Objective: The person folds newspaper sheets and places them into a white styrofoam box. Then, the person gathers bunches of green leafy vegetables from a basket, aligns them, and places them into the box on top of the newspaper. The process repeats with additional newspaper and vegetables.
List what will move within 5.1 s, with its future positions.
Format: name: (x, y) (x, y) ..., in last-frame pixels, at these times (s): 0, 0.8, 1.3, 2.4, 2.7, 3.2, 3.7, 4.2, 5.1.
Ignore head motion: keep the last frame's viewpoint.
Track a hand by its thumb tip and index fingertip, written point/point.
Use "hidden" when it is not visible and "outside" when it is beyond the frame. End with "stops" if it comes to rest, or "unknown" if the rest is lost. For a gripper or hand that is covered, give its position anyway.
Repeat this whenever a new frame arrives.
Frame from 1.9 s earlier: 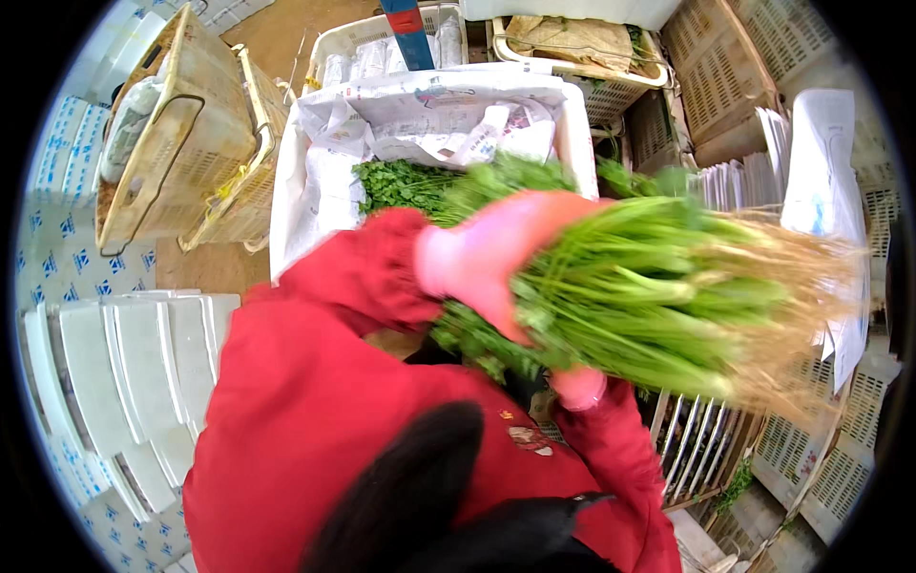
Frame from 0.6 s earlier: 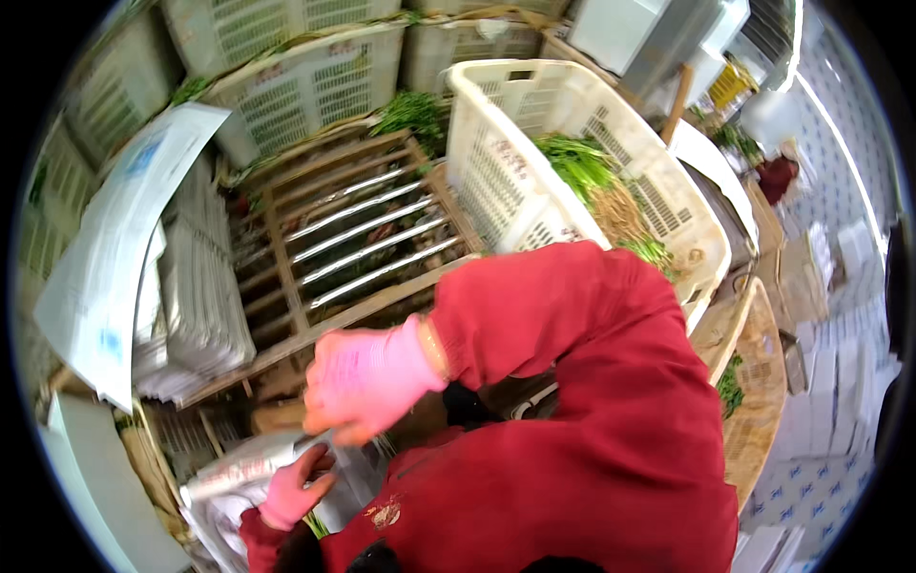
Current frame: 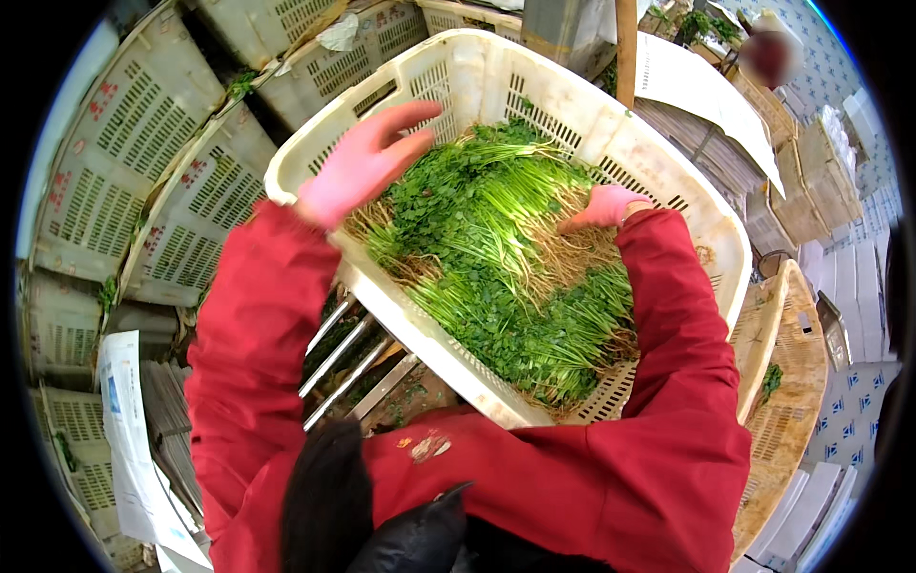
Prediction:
bunch of cilantro with roots: (479, 201) (510, 171) (473, 176) (473, 149) (481, 149) (479, 163) (266, 69) (150, 334) (308, 392)
left hand: (419, 144)/(426, 113) (507, 220)/(515, 188) (480, 149)/(478, 134) (486, 110)/(504, 86) (502, 130)/(527, 102) (487, 122)/(498, 111) (145, 68)/(157, 48) (58, 356)/(70, 353) (293, 377)/(262, 365)
right hand: (563, 228)/(596, 209) (554, 254)/(576, 200) (508, 202)/(510, 176) (495, 161)/(538, 136) (468, 160)/(521, 146) (541, 147)/(566, 137) (508, 168)/(508, 157) (318, 113)/(320, 62) (277, 338)/(297, 319)

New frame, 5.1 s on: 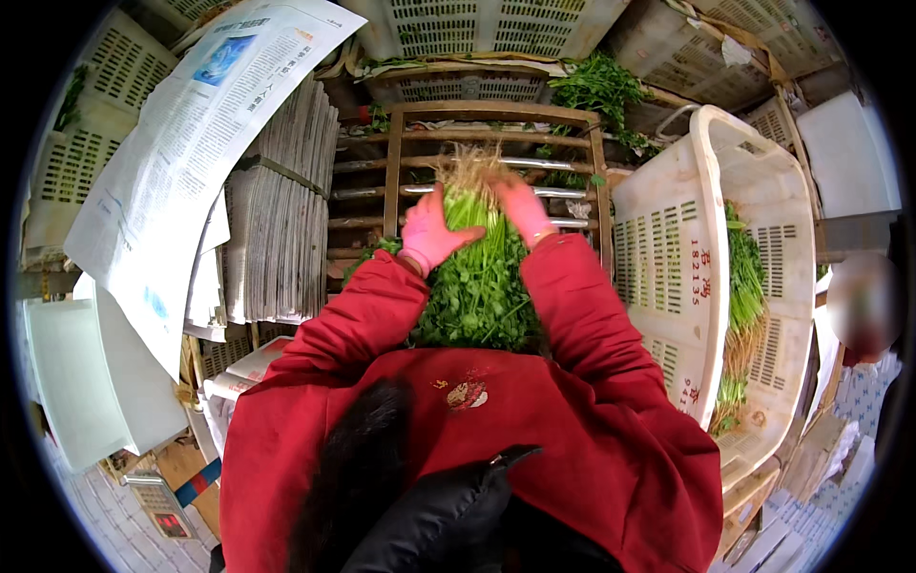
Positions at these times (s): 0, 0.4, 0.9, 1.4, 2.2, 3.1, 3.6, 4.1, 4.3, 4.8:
bunch of cilantro with roots: (475, 258) (487, 261) (565, 172) (585, 30) (487, 202) (487, 206) (488, 206) (482, 204) (508, 200) (480, 243)
loose cilantro sprig: hidden hidden hidden hidden hidden hidden (458, 194) (325, 14) (433, 13) hidden
left hand: (472, 230)/(432, 185) (459, 259)/(452, 206) (374, 235)/(366, 208) (458, 284)/(464, 249) (454, 224)/(476, 207) outside (441, 204)/(459, 190) (358, 17)/(362, 14) (497, 170)/(518, 158) (484, 187)/(452, 156)
right hand: (490, 184)/(506, 182) (467, 212)/(466, 183) (590, 115)/(580, 109) outside (465, 264)/(471, 255) (465, 271)/(460, 263) (457, 271)/(462, 265) (466, 274)/(461, 266) (474, 252)/(476, 239) (481, 136)/(489, 141)

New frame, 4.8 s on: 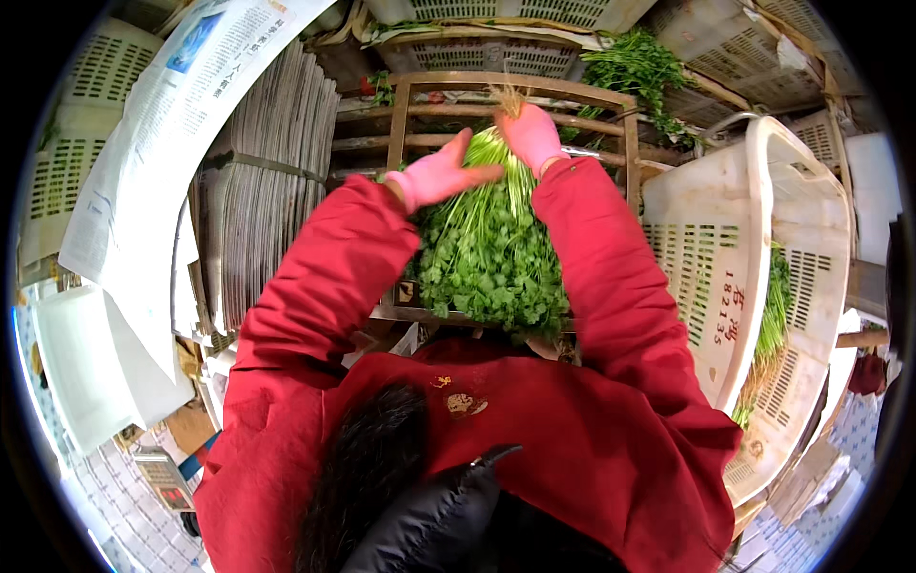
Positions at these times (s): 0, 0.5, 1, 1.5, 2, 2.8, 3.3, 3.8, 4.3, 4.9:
bunch of cilantro with roots: (490, 229) (534, 201) (426, 295) (249, 552) (278, 496) (283, 502) (292, 500) (291, 523) stops
newspaper sheet with blue picture: (157, 143) (157, 143) (157, 143) (157, 143) (157, 143) (157, 143) (157, 143) (120, 208) (203, 451) (309, 449)
left hand: (495, 172)/(462, 130) (526, 227)/(472, 157) (480, 362)/(382, 251) (292, 520)/(237, 487) (332, 443)/(300, 428) (322, 458)/(314, 447) (327, 432)/(301, 428) (297, 438)/(288, 430) (252, 461)/(251, 445) (313, 474)/(312, 469)
right hand: (496, 110)/(506, 115) (522, 205)/(549, 180) (493, 291)/(507, 239) (316, 477)/(304, 459) (321, 491)/(327, 483) (299, 433)/(308, 417) (283, 415)/(289, 413) (169, 313)/(144, 296) (275, 485)/(253, 486) (340, 389)/(343, 379)

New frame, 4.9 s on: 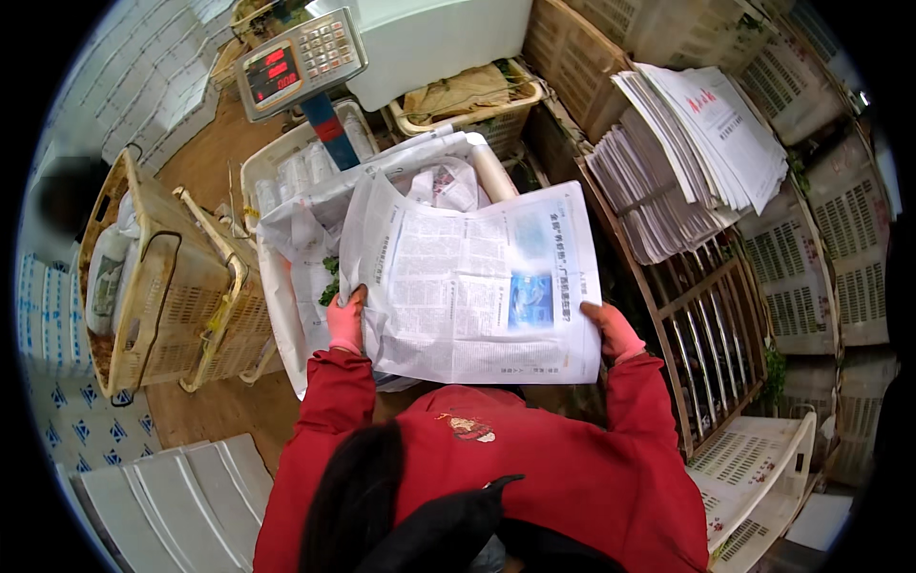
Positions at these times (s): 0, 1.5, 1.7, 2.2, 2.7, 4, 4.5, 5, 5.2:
newspaper sheet with blue picture: (472, 286) (521, 187) (618, 50) (704, 75) (516, 180) (437, 213) (639, 274) hidden hidden
newspaper sheet with orange picture: hidden hidden hidden hidden (688, 148) (831, 273) stops
left hand: (359, 292)/(354, 287) (365, 246)/(417, 231) (310, 100)/(351, 45) (542, 81)/(556, 70) (375, 237)/(375, 232) (468, 287)/(460, 271) (681, 408)/(698, 393) (799, 470)/(796, 468) (796, 495)/(793, 488)
right hand: (582, 304)/(570, 302) (604, 79)/(588, 42) unknown

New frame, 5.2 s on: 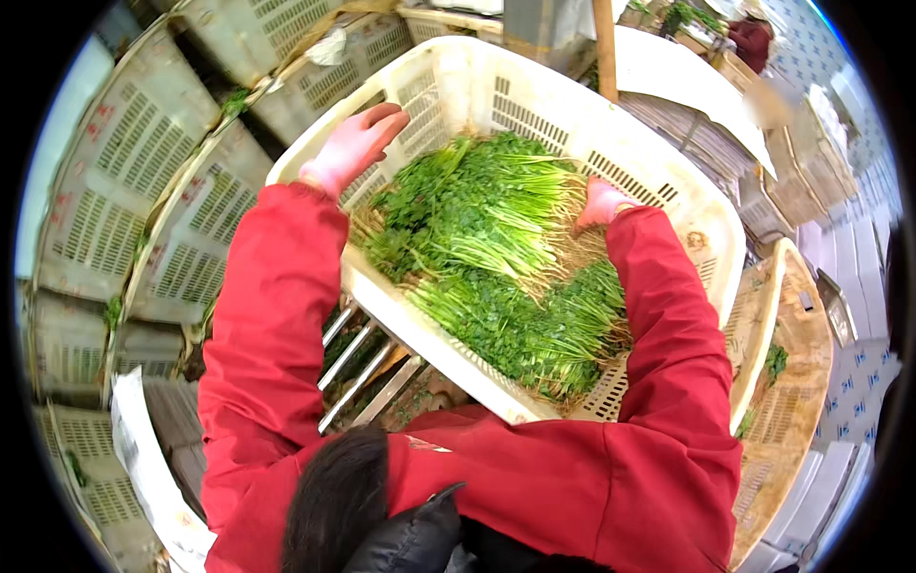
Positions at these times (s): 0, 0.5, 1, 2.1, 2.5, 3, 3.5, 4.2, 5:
bunch of cilantro with roots: (494, 208) (516, 192) (539, 158) (516, 188) (495, 152) (468, 169) (470, 164) (462, 162) (191, 77)
left hand: (400, 115)/(399, 111) (559, 209)/(569, 146) (555, 178)/(579, 140) (557, 166)/(562, 139) (546, 238)/(550, 152) (483, 151)/(499, 129) (489, 159)/(499, 135) (488, 154)/(498, 116) (74, 109)/(91, 75)
right hand: (576, 230)/(594, 177) (572, 218)/(579, 199) (565, 163)/(572, 157) (564, 297)/(589, 243) (559, 201)/(571, 191) (577, 227)/(574, 208) (535, 174)/(537, 154) (445, 174)/(486, 134) (519, 179)/(518, 180)

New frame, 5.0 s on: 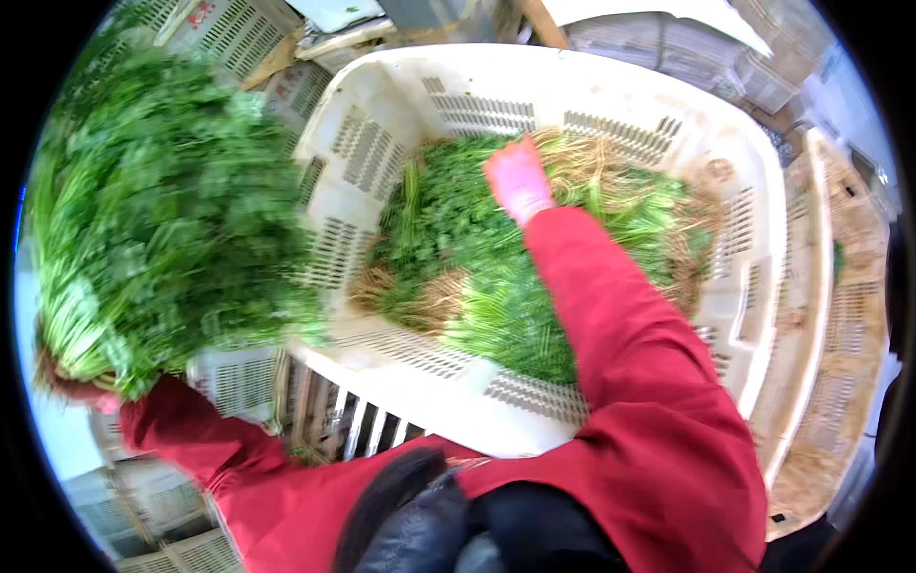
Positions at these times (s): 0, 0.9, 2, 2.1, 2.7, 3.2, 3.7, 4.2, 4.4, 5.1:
bunch of cilantro with roots: (150, 236) (340, 475) (376, 452) (378, 447) (385, 448) (372, 489) (379, 475) (272, 401) (214, 451) (330, 468)
left hand: (66, 352)/(60, 314) (272, 467)/(269, 447) (388, 450)/(351, 465) (389, 450)/(351, 464) (356, 444)/(337, 439) (361, 472)/(334, 476) (351, 494)/(335, 489) (394, 481)/(378, 464) (365, 483)/(337, 458) (407, 481)/(428, 472)
right hand: (501, 175)/(501, 176) (319, 468)/(294, 429) (331, 406)/(321, 398) (370, 432)/(363, 427) (335, 423)/(349, 412) (350, 484)/(331, 476) (335, 451)/(335, 449) (216, 378)/(215, 367) (226, 445)/(218, 445) (333, 465)/(330, 460)

